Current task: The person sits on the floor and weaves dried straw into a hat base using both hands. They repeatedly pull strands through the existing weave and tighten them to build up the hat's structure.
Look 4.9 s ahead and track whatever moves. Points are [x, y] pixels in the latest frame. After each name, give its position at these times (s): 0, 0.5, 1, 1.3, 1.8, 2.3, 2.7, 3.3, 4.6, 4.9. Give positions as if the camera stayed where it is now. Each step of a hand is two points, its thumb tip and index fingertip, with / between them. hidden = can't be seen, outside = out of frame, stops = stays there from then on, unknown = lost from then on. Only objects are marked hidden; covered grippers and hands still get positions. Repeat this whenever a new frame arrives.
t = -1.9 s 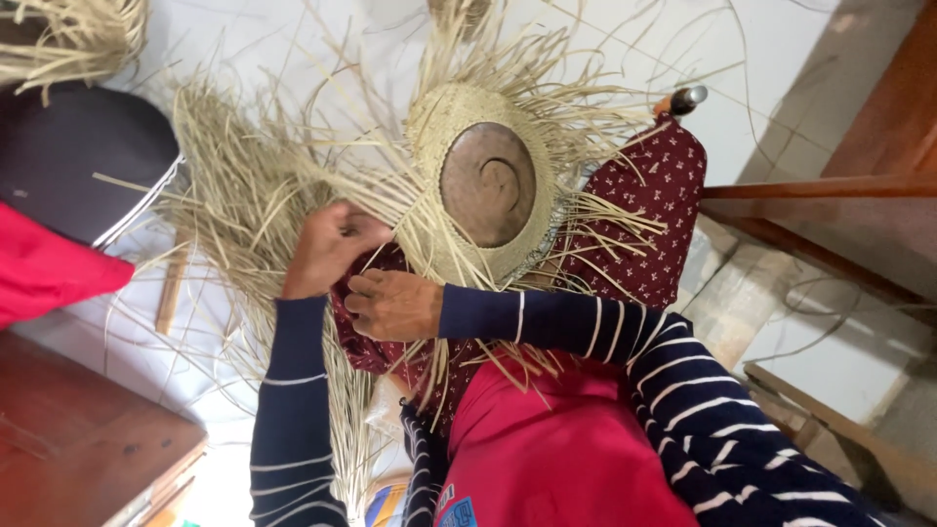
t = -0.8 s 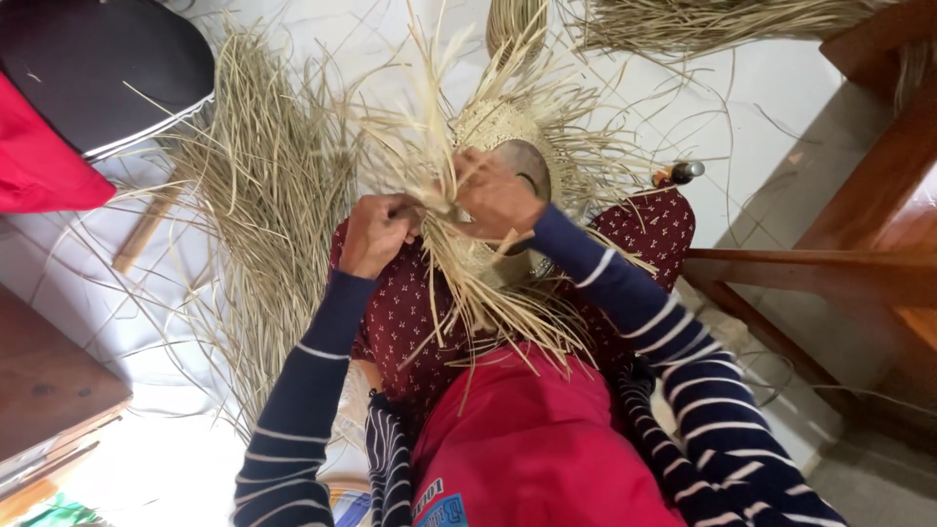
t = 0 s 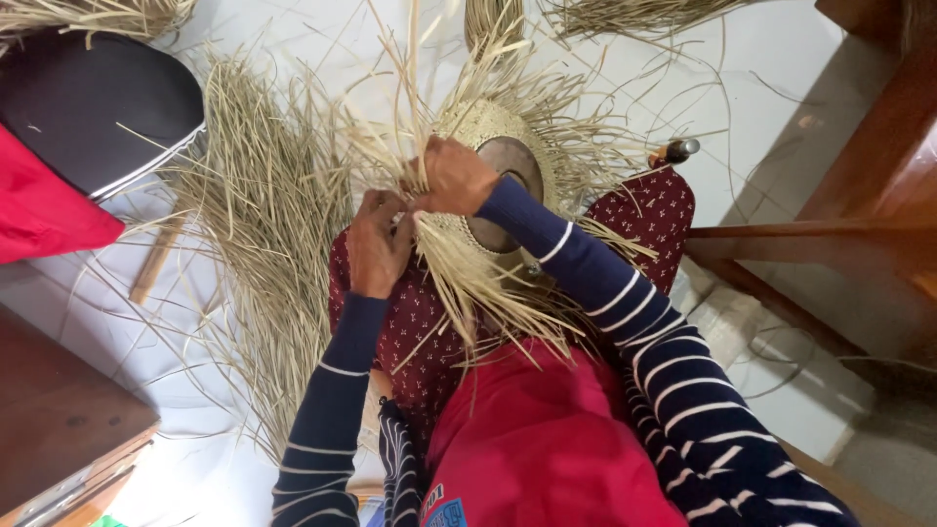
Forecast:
left hand: [414, 214]/[413, 214] [420, 208]/[419, 205] [418, 210]/[415, 208] [422, 207]/[420, 208] [423, 201]/[421, 207] [425, 206]/[423, 209] [424, 199]/[429, 204] [431, 194]/[437, 193] [441, 186]/[442, 191] [416, 201]/[414, 212]
right hand: [403, 211]/[426, 180] [410, 193]/[416, 182] [416, 201]/[442, 191] [422, 217]/[444, 190] [420, 207]/[449, 185] [415, 194]/[442, 178] [441, 216]/[444, 207] [438, 199]/[455, 195] [445, 179]/[454, 181] [444, 186]/[458, 179]

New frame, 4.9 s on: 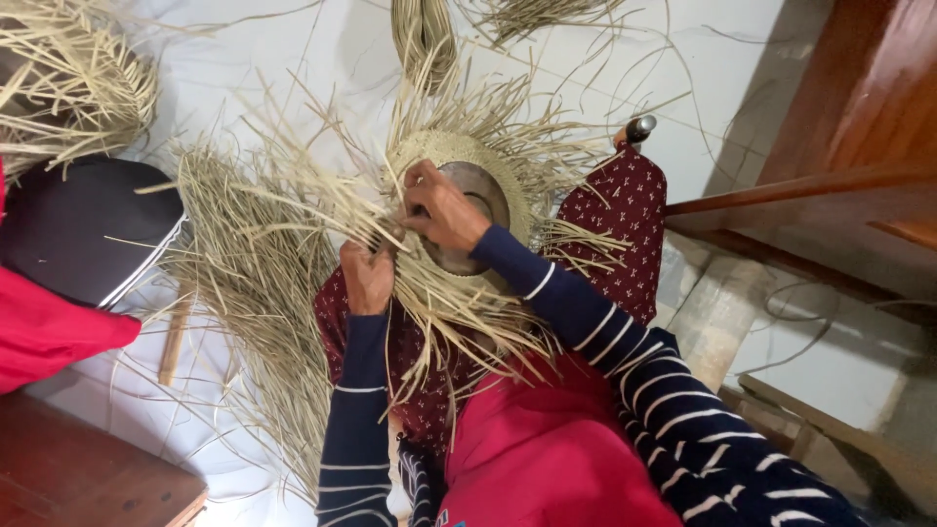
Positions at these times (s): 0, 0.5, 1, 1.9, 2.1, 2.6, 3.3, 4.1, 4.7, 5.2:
left hand: [386, 238]/[386, 248] [395, 230]/[396, 231] [390, 231]/[386, 233] [407, 224]/[400, 227] [406, 235]/[397, 237] [410, 235]/[385, 248] [379, 241]/[370, 259] [375, 259]/[377, 253] [369, 260]/[377, 256] [380, 252]/[378, 255]
right hand: [398, 224]/[410, 214] [391, 205]/[397, 203] [411, 234]/[416, 227] [407, 238]/[407, 210] [407, 324]/[410, 300] [413, 222]/[407, 209] [336, 314]/[329, 315] [442, 257]/[386, 250] [374, 261]/[390, 229] [375, 235]/[382, 218]

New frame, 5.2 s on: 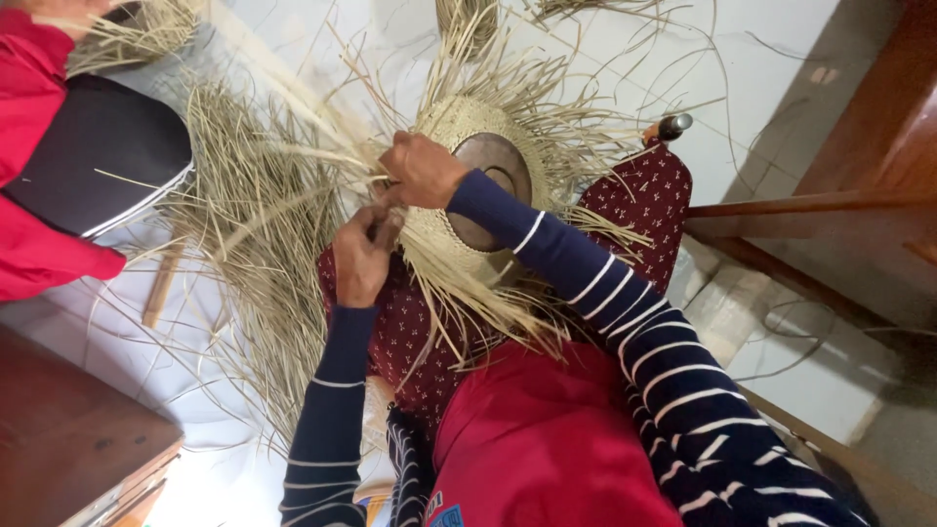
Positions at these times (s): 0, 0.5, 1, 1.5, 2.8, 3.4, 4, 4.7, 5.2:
left hand: [398, 217]/[396, 220] [390, 212]/[392, 212] [399, 213]/[398, 218] [404, 209]/[402, 214] [414, 204]/[411, 198] [416, 197]/[414, 195] [415, 202]/[415, 204] [414, 196]/[406, 231] [414, 201]/[408, 226]
right hand: [391, 200]/[400, 184] [392, 215]/[402, 198] [396, 212]/[397, 180] [388, 208]/[413, 171] [393, 197]/[421, 180] [407, 189]/[416, 188] [409, 184]/[414, 182] [411, 175]/[420, 165] [445, 187]/[437, 192]

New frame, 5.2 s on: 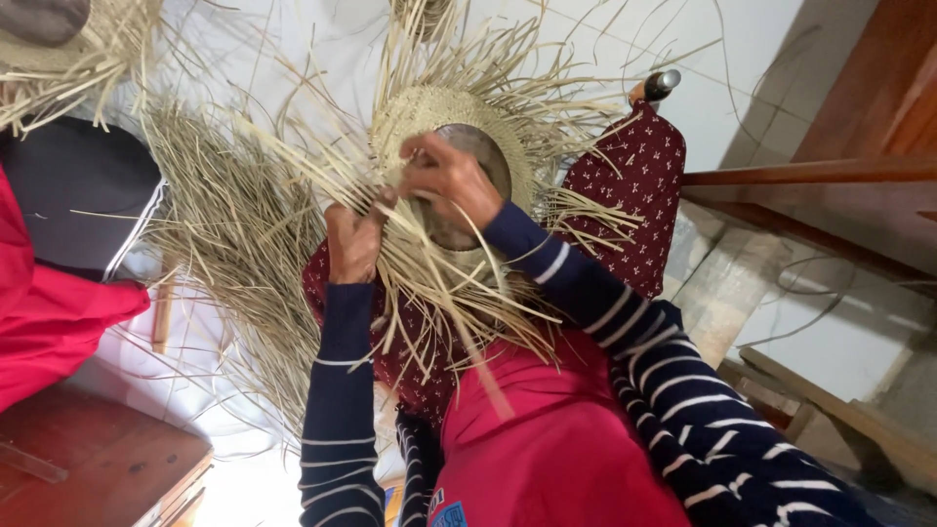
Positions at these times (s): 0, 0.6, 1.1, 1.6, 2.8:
woven straw hat on wooden mold: [452, 181] [450, 182] [450, 182] [443, 175] [473, 181]
left hand: [385, 200]/[383, 227] [352, 182]/[342, 185] [363, 231]/[355, 227] [362, 267]/[354, 269] [359, 306]/[335, 295]
right hand: [404, 190]/[397, 196] [398, 298]/[371, 259] [505, 162]/[500, 130] [462, 169]/[464, 113] [693, 28]/[705, 13]

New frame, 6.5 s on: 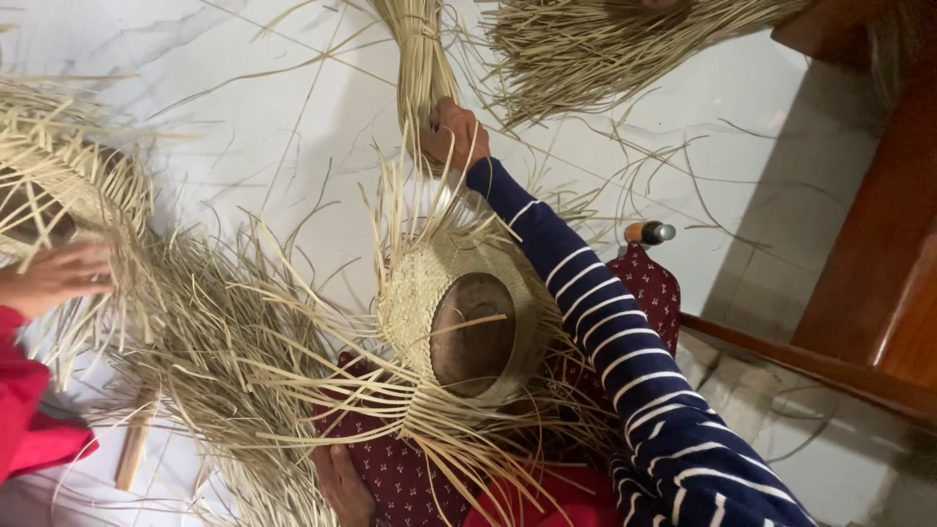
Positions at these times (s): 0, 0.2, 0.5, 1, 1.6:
single dried straw strand: hidden hidden [451, 134] [477, 135] outside
right hand: [434, 127]/[437, 131] [436, 128]/[442, 135] [443, 119]/[453, 120] [483, 143]/[477, 143] outside

